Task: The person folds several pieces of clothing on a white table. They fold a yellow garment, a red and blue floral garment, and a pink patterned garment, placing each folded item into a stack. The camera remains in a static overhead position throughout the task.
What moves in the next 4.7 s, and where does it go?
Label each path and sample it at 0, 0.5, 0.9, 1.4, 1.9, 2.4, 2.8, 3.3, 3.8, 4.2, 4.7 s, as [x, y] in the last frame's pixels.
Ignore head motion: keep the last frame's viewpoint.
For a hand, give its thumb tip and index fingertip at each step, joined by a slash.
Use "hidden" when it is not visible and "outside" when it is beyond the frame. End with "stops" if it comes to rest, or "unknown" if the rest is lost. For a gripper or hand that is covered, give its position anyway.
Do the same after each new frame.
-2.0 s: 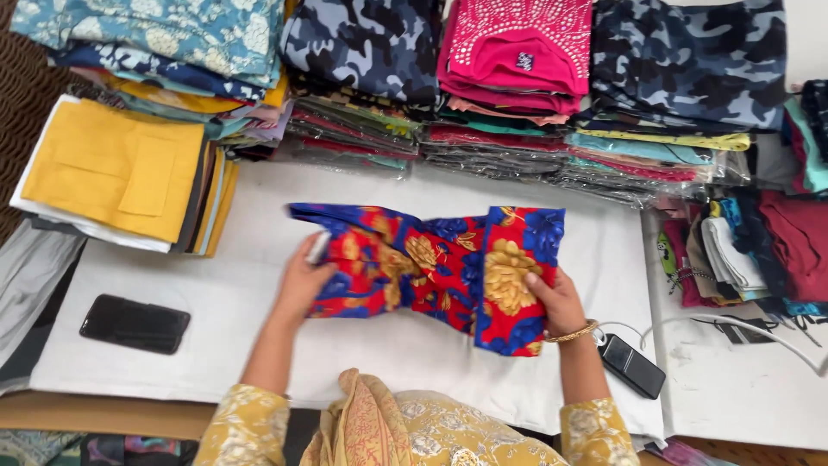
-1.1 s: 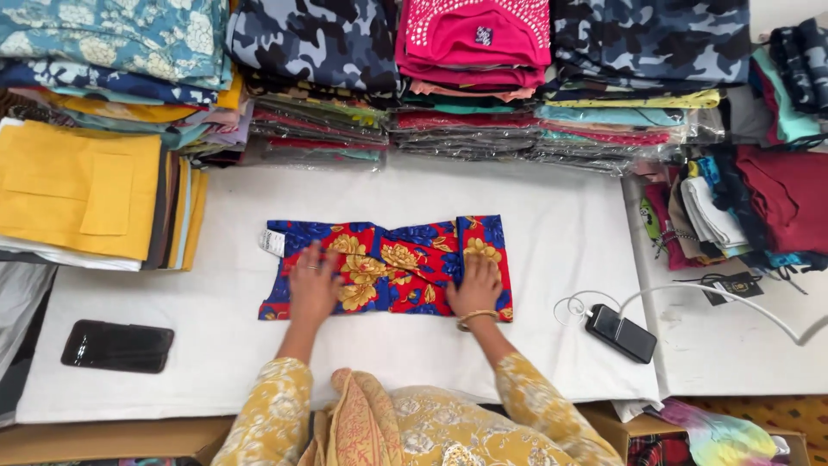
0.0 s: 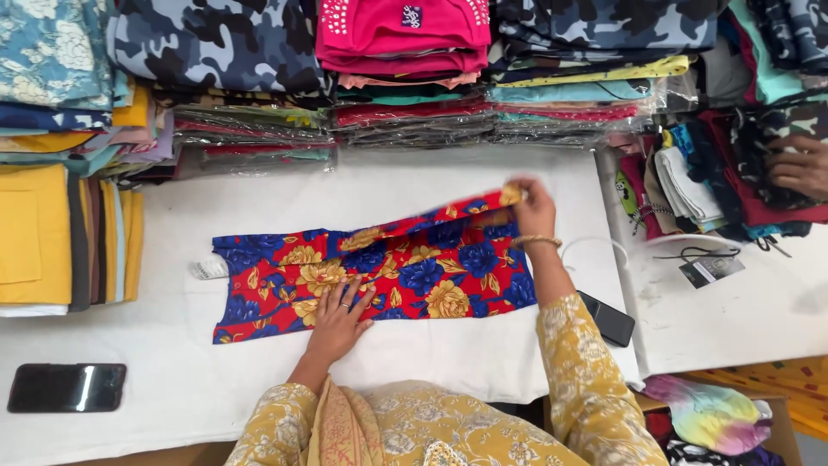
red and blue floral dress: [378, 274] [382, 263] [385, 263] [386, 257] [386, 259] [384, 261] [382, 260] [379, 263] stops
left hand: [372, 321]/[373, 288] [321, 319]/[307, 293] [288, 323]/[275, 303] [286, 321]/[275, 301] [380, 291]/[378, 277] [402, 302]/[403, 269] [403, 310]/[403, 275] [405, 311]/[405, 276] [404, 311]/[403, 275] [405, 311]/[406, 274] [408, 304]/[404, 279]
right hand: [511, 199]/[515, 186] [502, 271]/[496, 245] [497, 237]/[502, 220] [516, 241]/[521, 236] [465, 254]/[470, 237] [475, 255]/[483, 228] [460, 195]/[462, 173] [446, 191]/[438, 183] [378, 227]/[353, 224] [468, 183]/[461, 178] [480, 293]/[475, 282]

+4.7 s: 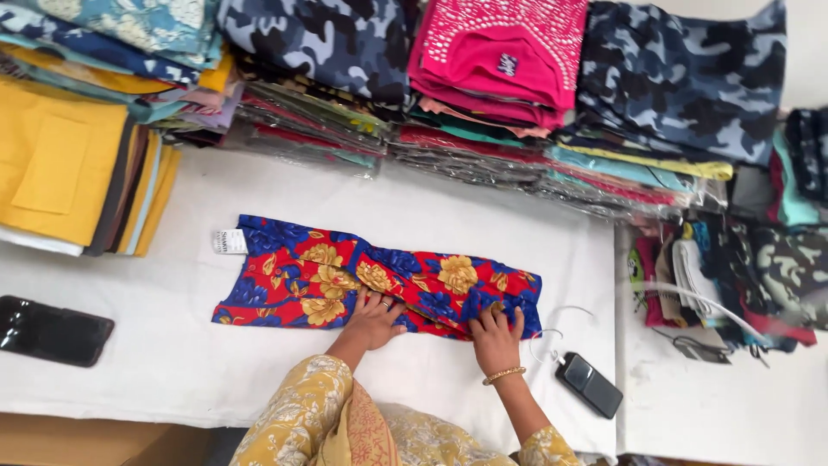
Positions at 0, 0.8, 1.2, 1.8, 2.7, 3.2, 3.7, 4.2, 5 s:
red and blue floral dress: [382, 281] [389, 282] [388, 288] [393, 287] [387, 286] [388, 289] [394, 286] [400, 291] [353, 285]
left hand: [405, 329]/[405, 301] [403, 326]/[400, 300] [361, 283]/[359, 253] [360, 285]/[352, 253] [359, 287]/[352, 254] [360, 290]/[351, 255] [268, 223]/[251, 204] [266, 232]/[250, 218] [415, 302]/[418, 281]
right hand: [478, 335]/[475, 323] [488, 300]/[500, 277] [521, 283]/[520, 272] [489, 371]/[490, 331] [523, 313]/[511, 308] [468, 296]/[485, 271] [524, 285]/[546, 287] [535, 287]/[541, 294] [440, 285]/[450, 274]

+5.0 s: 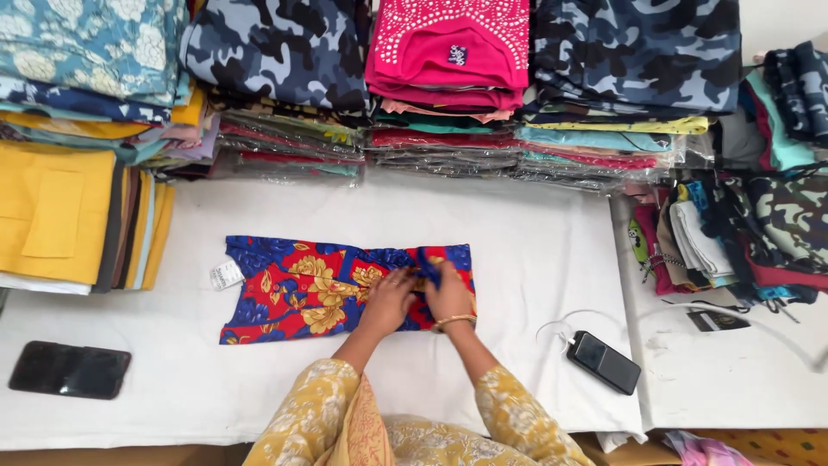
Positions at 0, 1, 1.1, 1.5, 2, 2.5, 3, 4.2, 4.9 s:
red and blue floral dress: [349, 290] [341, 288] [343, 284] [330, 284] [290, 291] [287, 287] [283, 295] [324, 256] [388, 280]
left hand: [413, 301]/[415, 279] [397, 303]/[401, 268] [396, 297]/[397, 266] [418, 284]/[406, 263] [294, 283]/[281, 270] [252, 287]/[237, 267] [272, 359]/[277, 356] [279, 300]/[266, 274] [343, 311]/[335, 292]
right hand: [434, 279]/[443, 267] [420, 286]/[426, 258] [430, 288]/[446, 258] [422, 309]/[431, 281] [335, 342]/[330, 319] [321, 323]/[315, 296] [285, 260]/[279, 239] [362, 267]/[368, 241] [445, 326]/[445, 317]

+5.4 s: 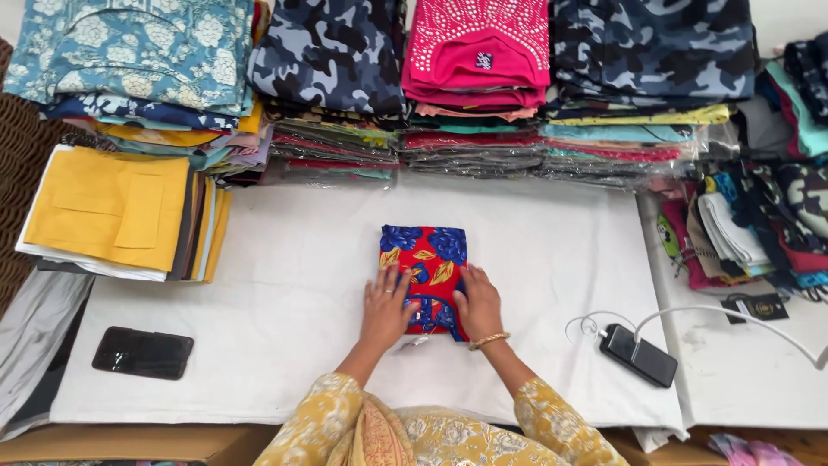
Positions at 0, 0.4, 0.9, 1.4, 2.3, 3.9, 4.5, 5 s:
red and blue floral dress: [423, 278] [425, 278] [429, 288] [429, 289] [418, 283] [486, 125] [493, 48] [515, 31]
left hand: [415, 303]/[403, 270] [420, 276]/[412, 246] [421, 261]/[399, 235] [416, 274]/[395, 247] [414, 279]/[399, 249] [410, 164]/[412, 146] [357, 283]/[362, 277] unknown
right hand: [457, 293]/[465, 270] [430, 282]/[436, 254] [434, 265]/[449, 241] [482, 253]/[478, 249] [428, 265]/[430, 241] [555, 167]/[546, 152] [543, 70]/[547, 68] [585, 76]/[593, 68]

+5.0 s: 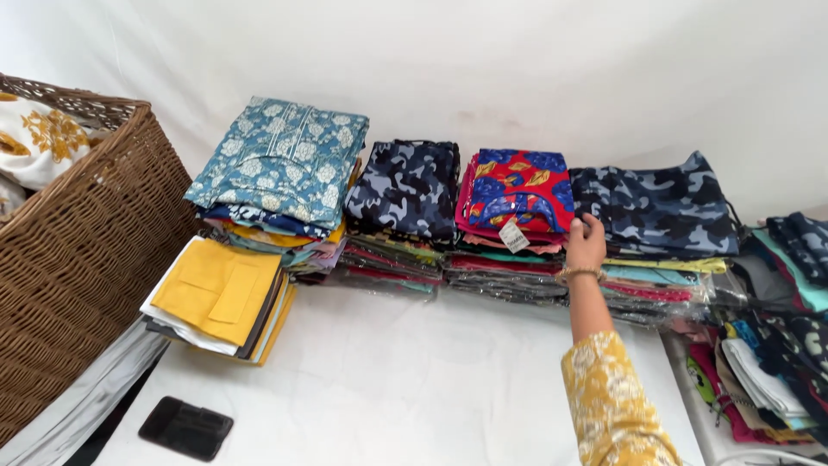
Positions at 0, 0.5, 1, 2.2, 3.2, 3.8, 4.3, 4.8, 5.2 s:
red and blue floral dress: [520, 190] [502, 184] stops
small plain pink cloth: hidden hidden [260, 401] [451, 381] [420, 404] [319, 309] [314, 301] stops
right hand: [573, 222]/[579, 217] [478, 411]/[474, 406] [437, 424]/[434, 406] [484, 415]/[482, 395] [457, 448]/[457, 423] [463, 465]/[460, 424] outside/[464, 425] [462, 461]/[457, 417] [456, 462]/[452, 418]

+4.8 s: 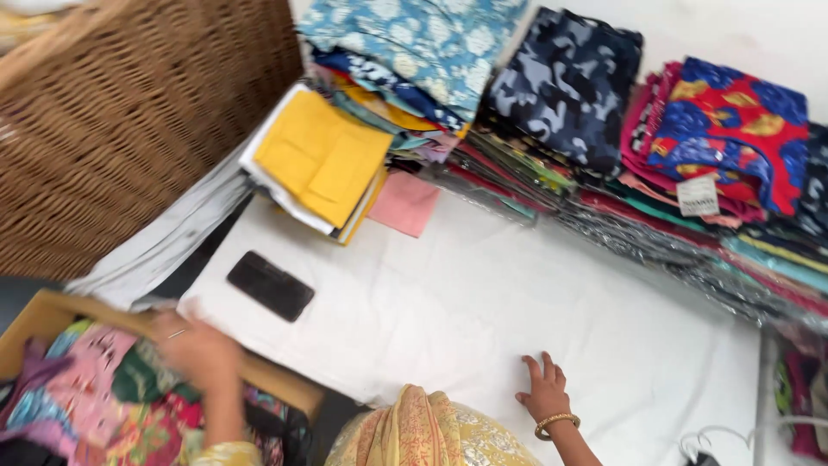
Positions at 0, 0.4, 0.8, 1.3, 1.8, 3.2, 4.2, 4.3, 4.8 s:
maroon floral cloth: [155, 434] [139, 458] [188, 363] [475, 344] [531, 350] [568, 369] [516, 363] [513, 361] [522, 340]
pink patterned cloth with dotted maroon trim: [91, 382] [91, 382] [76, 316] [503, 296] [516, 290] [431, 271] stops
left hand: [197, 316]/[173, 313] [36, 433]/[4, 437] [103, 345]/[104, 332] [459, 329]/[456, 316] [506, 322]/[505, 298] [579, 339]/[591, 314] [449, 370]/[452, 363] [451, 359]/[452, 356] [469, 314]/[461, 298]
right hand: [519, 397]/[524, 357] [512, 396]/[517, 356] [514, 397]/[516, 355] [571, 357]/[563, 348] [558, 349]/[556, 344] [623, 343]/[619, 336] [575, 431]/[570, 426] [571, 421]/[566, 416] [558, 369]/[586, 372]

